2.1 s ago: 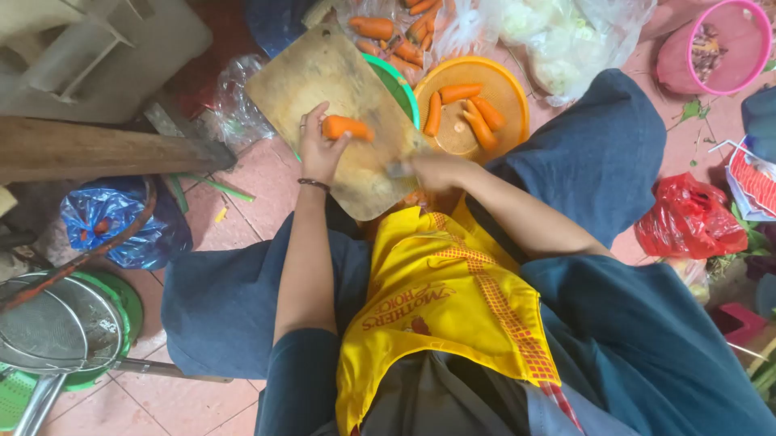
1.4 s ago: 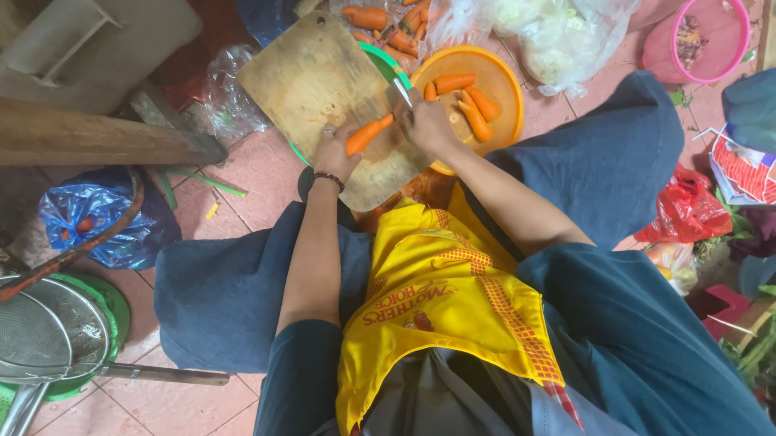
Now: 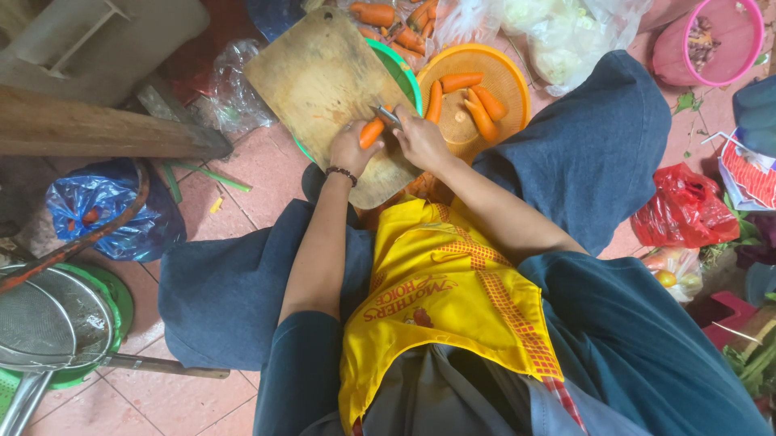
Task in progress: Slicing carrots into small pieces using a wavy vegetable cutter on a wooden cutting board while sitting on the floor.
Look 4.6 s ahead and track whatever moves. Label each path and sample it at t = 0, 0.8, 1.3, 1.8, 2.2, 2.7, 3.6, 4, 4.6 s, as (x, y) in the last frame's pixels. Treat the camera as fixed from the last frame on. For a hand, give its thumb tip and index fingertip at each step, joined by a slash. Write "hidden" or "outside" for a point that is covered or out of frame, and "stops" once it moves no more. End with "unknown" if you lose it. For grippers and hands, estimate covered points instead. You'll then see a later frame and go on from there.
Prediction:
wavy metal vegetable cutter: (386, 115) (388, 127) (364, 113) (364, 111) (363, 107) (366, 112) (342, 112) (351, 97) (342, 104)
peeled carrot with tapered tip: (372, 131) (362, 121) (357, 128) hidden hidden hidden (357, 105) stops
thick carrot chunk: hidden hidden hidden (361, 134) (361, 131) (355, 119) (346, 120) (352, 119) (355, 118)
left hand: (382, 144)/(370, 123) (361, 144)/(353, 120) (366, 144)/(360, 127) (360, 145)/(342, 124) (362, 131)/(348, 118) (358, 124)/(345, 115) stops
right hand: (395, 133)/(397, 115) (404, 153)/(406, 145) (385, 132)/(378, 114) (379, 126)/(375, 108) (376, 126)/(376, 106) (377, 130)/(375, 106) (368, 131)/(348, 105) (366, 120)/(357, 93) (364, 125)/(348, 91)

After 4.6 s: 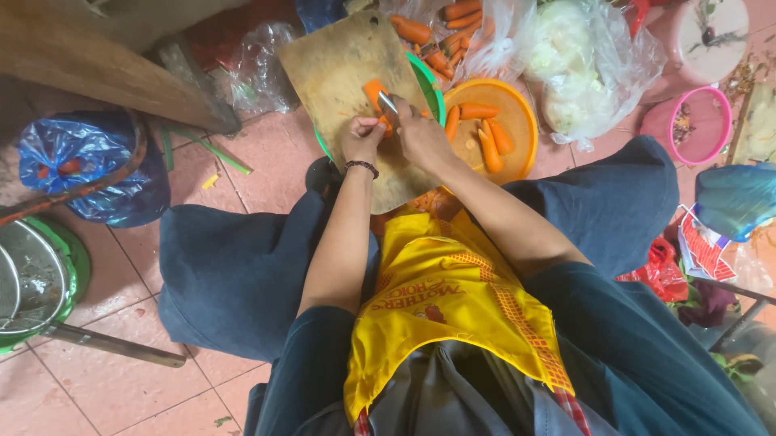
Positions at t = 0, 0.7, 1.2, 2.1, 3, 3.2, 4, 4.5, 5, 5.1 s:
wavy metal vegetable cutter: (387, 105) (380, 117) (389, 118) (403, 122) (396, 117) (404, 127) (401, 127) (398, 138) (423, 125) (435, 119)
thick carrot chunk: (384, 124) (387, 125) (390, 127) (407, 153) (421, 145) (424, 143) (427, 136) (462, 124) stops
left hand: (382, 124)/(377, 122) (386, 130)/(380, 127) (381, 141)/(374, 129) (370, 147)/(375, 133) (388, 138)/(391, 126) (388, 150)/(389, 137) (391, 149)/(392, 144) (398, 149)/(399, 147) (342, 135)/(305, 114) (347, 141)/(315, 125)
right hand: (401, 130)/(396, 94) (400, 144)/(389, 105) (398, 139)/(397, 103) (405, 130)/(414, 114) (412, 137)/(411, 116) (409, 146)/(415, 124) (409, 143)/(412, 125) (413, 151)/(409, 133) (424, 136)/(434, 121) (434, 132)/(445, 116)

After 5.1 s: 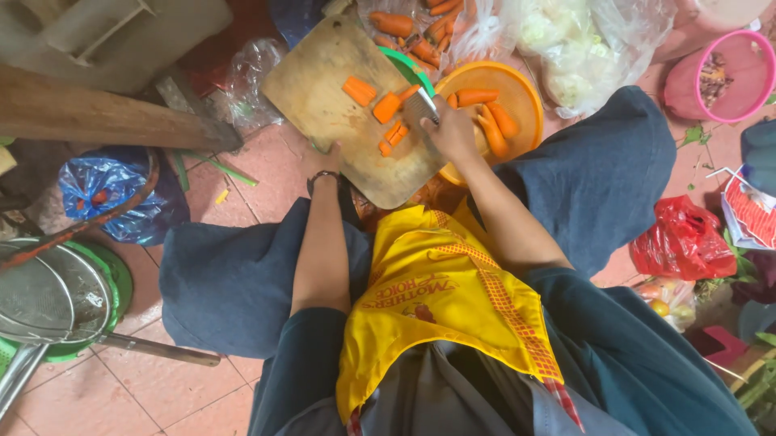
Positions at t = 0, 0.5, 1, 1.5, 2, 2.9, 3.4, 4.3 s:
wavy metal vegetable cutter: (421, 107) (402, 129) (405, 110) (386, 107) (385, 113) (382, 114) (378, 114) (415, 114)
left hand: (342, 142)/(310, 131) (378, 126)/(368, 104) (375, 140)/(375, 118) (382, 130)/(377, 118) (379, 129)/(380, 122) (380, 129)/(379, 125) (382, 132)/(378, 129) (373, 148)/(393, 129)
right hand: (421, 121)/(430, 102) (408, 148)/(410, 132) (409, 129)/(417, 104) (392, 122)/(399, 104) (399, 130)/(400, 114) (397, 126)/(396, 114) (391, 128)/(394, 117) (412, 117)/(425, 96)

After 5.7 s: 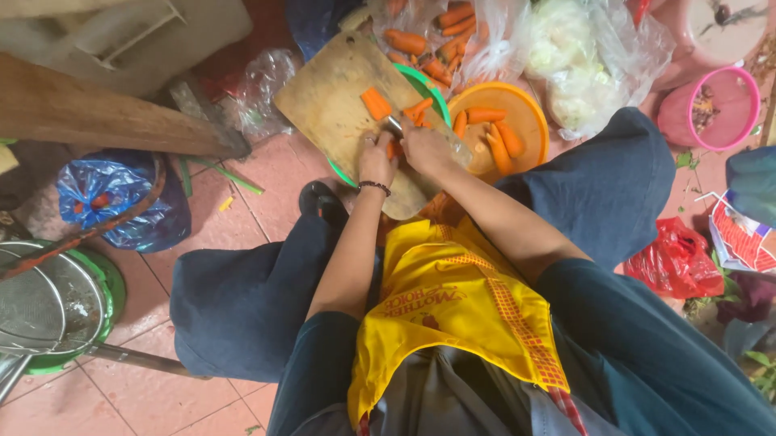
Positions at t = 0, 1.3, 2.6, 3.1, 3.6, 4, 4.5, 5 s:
flat carrot slab: (376, 103) (376, 103) (368, 107) (378, 141) (384, 148) (387, 151) (391, 154) (394, 157)
left hand: (394, 158)/(391, 136) (390, 153)/(388, 139) (369, 126)/(376, 107) (383, 146)/(362, 125) (384, 150)/(381, 140) (380, 152)/(380, 138) (383, 152)/(382, 146) (381, 150)/(380, 146)
right hand: (403, 145)/(408, 128) (402, 143)/(402, 127) (406, 150)/(415, 127) (405, 149)/(411, 129) (400, 147)/(406, 128) (396, 150)/(395, 138) (395, 149)/(398, 130) (397, 146)/(401, 123)

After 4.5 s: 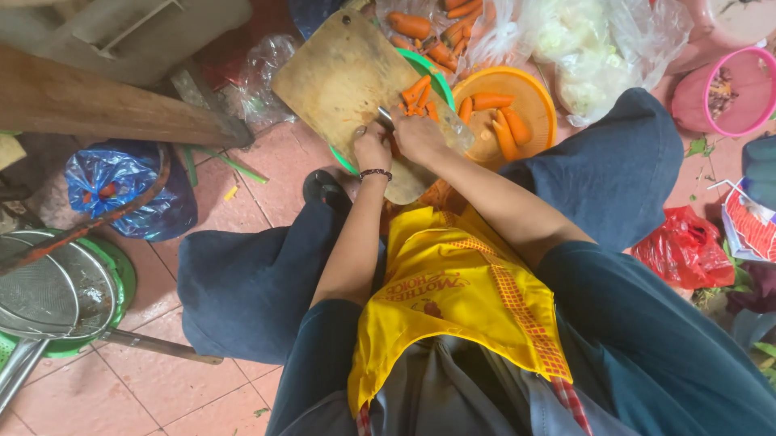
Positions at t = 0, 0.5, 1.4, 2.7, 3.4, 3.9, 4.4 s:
wavy metal vegetable cutter: (386, 116) (390, 111) (419, 112) (381, 117) (377, 112) (370, 120) (398, 134)
flat carrot slab: (390, 138) (393, 141) (397, 145) hidden (380, 143) (384, 149) (387, 155)
right hand: (397, 133)/(398, 114) (398, 131)/(402, 107) (417, 117)/(433, 101) (398, 130)/(395, 115) (387, 135)/(390, 115) (380, 137)/(383, 120) (402, 149)/(409, 134)

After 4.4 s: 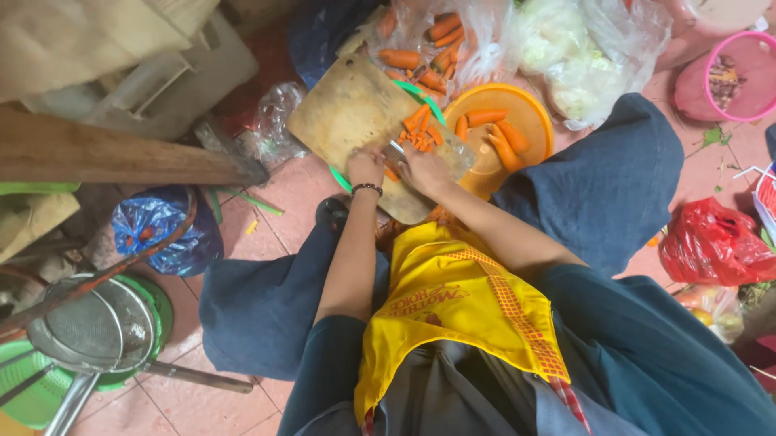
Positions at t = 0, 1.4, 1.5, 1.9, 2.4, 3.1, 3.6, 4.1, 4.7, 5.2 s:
wooden cutting board: (378, 137) (395, 124) (398, 123) (399, 130) (354, 137) (343, 140) (344, 137) (351, 130) (367, 132) (369, 131)
wavy metal vegetable cutter: (395, 151) (420, 111) (433, 114) (449, 126) (369, 166) (413, 107) (393, 108) (408, 159) stops
peeled carrot with tapered tip: (417, 116) (360, 126) (360, 126) (362, 130) (316, 132) (301, 137) (302, 135) (314, 125) (330, 124) (333, 124)
thick carrot chunk: (421, 138) (421, 138) (421, 138) (436, 156) (414, 139) (401, 98) hidden hidden hidden hidden
green plastic bowl: (388, 138) (380, 132) (380, 135) (378, 141) (411, 107) stops
left hand: (381, 155)/(378, 150) (349, 141)/(340, 128) (351, 140)/(343, 128) (352, 142)/(344, 130) (305, 142)/(296, 136) (294, 147)/(286, 140) (296, 148)/(286, 139) (302, 144)/(294, 134) (319, 148)/(312, 135) (322, 151)/(315, 137)
right hand: (401, 166)/(406, 151) (411, 117)/(423, 112) (426, 121)/(440, 114) (439, 134)/(450, 121) (368, 181)/(370, 167) (414, 113)/(417, 98) (391, 123)/(397, 109) (400, 120)/(404, 118) (451, 132)/(453, 127) (457, 140)/(457, 132)

